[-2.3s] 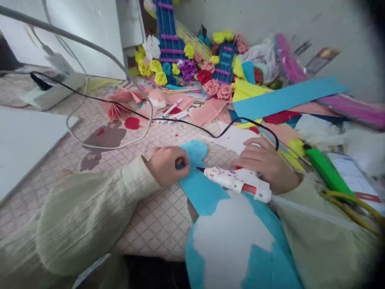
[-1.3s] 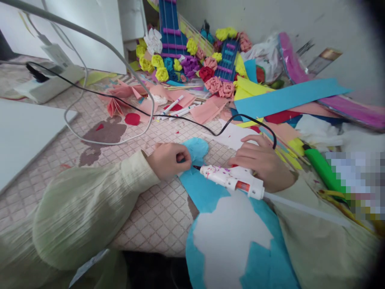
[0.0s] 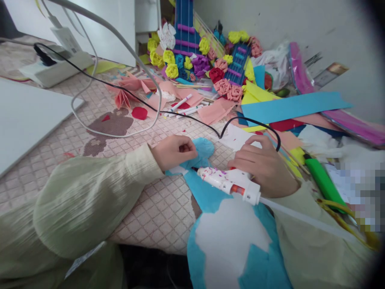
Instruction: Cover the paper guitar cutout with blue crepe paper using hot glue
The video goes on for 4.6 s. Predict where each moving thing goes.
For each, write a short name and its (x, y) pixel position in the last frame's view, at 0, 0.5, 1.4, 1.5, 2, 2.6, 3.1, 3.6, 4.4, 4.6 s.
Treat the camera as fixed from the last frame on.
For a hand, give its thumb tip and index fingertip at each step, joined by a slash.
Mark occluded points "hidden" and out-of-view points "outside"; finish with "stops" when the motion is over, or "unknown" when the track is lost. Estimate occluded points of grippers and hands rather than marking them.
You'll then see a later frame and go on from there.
white hot glue gun: (232, 182) (231, 182) (233, 177) (234, 178) (236, 174) (238, 171) (234, 177) (236, 174) stops
left hand: (196, 155)/(193, 157) (196, 155)/(194, 157) (196, 156)/(193, 157) (196, 156)/(193, 158) (197, 156)/(193, 159) (196, 156)/(193, 158) (197, 156)/(192, 158) (196, 166)/(192, 159) (195, 164)/(191, 162) (192, 163)/(190, 162)
right hand: (232, 171)/(238, 176) (233, 169)/(236, 174) (236, 165)/(241, 172) (237, 164)/(241, 171) (241, 160)/(241, 168) (240, 160)/(244, 166) stops

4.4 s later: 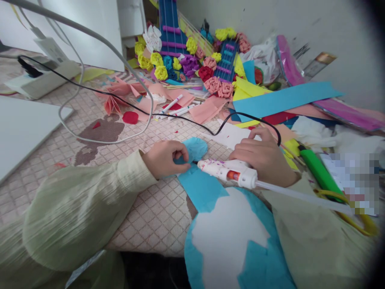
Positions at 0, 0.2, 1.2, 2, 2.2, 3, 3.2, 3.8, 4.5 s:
white hot glue gun: (229, 172) (229, 172) (225, 177) (225, 175) (226, 174) (229, 169) (230, 168) (232, 166) (259, 156)
right hand: (231, 160)/(237, 166) (231, 160)/(237, 166) (226, 165)/(231, 168) (224, 161)/(232, 166) (225, 160)/(233, 166) (230, 158)/(237, 163) (232, 159)/(238, 162) (233, 163)/(240, 165) (260, 151)/(252, 147)

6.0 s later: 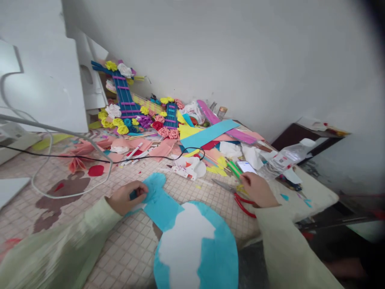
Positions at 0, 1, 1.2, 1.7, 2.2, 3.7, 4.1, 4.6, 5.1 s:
right hand: (241, 177)/(239, 179) (200, 195)/(199, 196) (196, 195)/(196, 197) (196, 196)/(195, 198) (196, 197)/(196, 199) (197, 196)/(196, 196) (197, 196)/(198, 196) (197, 196)/(197, 196) (202, 197)/(202, 196)

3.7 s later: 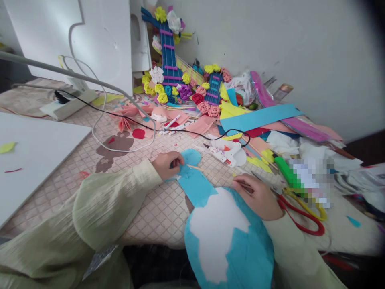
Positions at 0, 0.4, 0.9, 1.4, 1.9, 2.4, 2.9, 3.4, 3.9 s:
thin wooden stick: (218, 177) (218, 176) (219, 177) (225, 183) (218, 181) (218, 185) (223, 185) (214, 184) (212, 194)
right hand: (235, 185)/(234, 184) (236, 185)/(235, 185) (235, 184)/(234, 184) (240, 187)/(239, 186) (238, 189)/(237, 190) (237, 193)/(236, 194) (238, 192)/(239, 194) (230, 193)/(230, 196) (229, 205)/(228, 206)

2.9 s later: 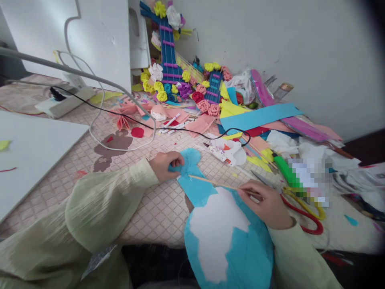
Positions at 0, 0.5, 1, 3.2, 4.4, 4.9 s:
blue and white guitar cutout: (211, 205) (211, 205) (211, 205) (209, 204) (203, 146) (196, 144)
thin wooden stick: (223, 185) (214, 183) (212, 193) (256, 184) stops
left hand: (177, 173)/(181, 167) (174, 167)/(180, 165) (174, 166)/(181, 165) (109, 258)/(119, 255) (198, 203)/(187, 183) (184, 201)/(177, 190)
right hand: (238, 192)/(238, 193) (230, 192)/(230, 195) (229, 204)/(228, 206) (279, 236)/(277, 228) (237, 197)/(236, 159) (224, 207)/(230, 168)

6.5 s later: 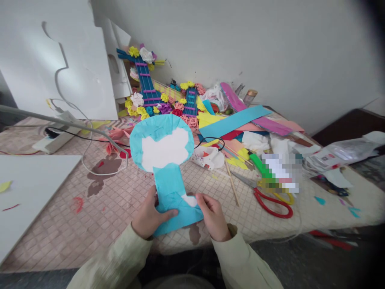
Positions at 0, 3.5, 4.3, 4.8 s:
blue and white guitar cutout: (167, 170) (154, 187) stops
left hand: (178, 209)/(167, 187) (134, 213)/(139, 201) (135, 135)/(132, 131) (131, 131)/(129, 132)

